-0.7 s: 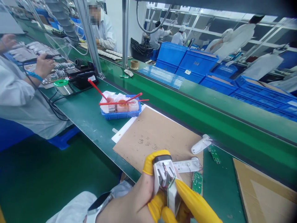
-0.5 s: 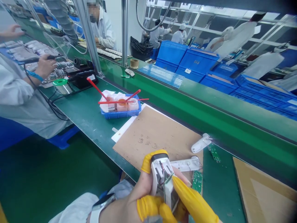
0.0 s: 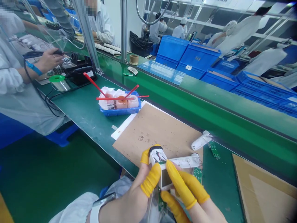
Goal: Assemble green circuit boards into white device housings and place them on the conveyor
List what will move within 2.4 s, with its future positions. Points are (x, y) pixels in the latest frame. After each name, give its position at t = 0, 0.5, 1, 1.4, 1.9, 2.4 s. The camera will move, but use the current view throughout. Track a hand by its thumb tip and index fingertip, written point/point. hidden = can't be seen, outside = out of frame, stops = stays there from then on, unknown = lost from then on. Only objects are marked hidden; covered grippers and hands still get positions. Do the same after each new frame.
white device housing with green circuit board: (159, 185) (161, 189) (162, 191) (167, 165) (210, 132) (214, 122)
left hand: (151, 162)/(161, 155) (160, 157)/(174, 158) (167, 160)/(168, 159) (170, 156)/(177, 165) (211, 129)/(204, 131) (210, 139)/(202, 137)
right hand: (165, 193)/(166, 164) (166, 186)/(164, 167) (170, 180)/(171, 164) (168, 184)/(158, 159) (205, 129)/(204, 132) (218, 119)/(219, 119)

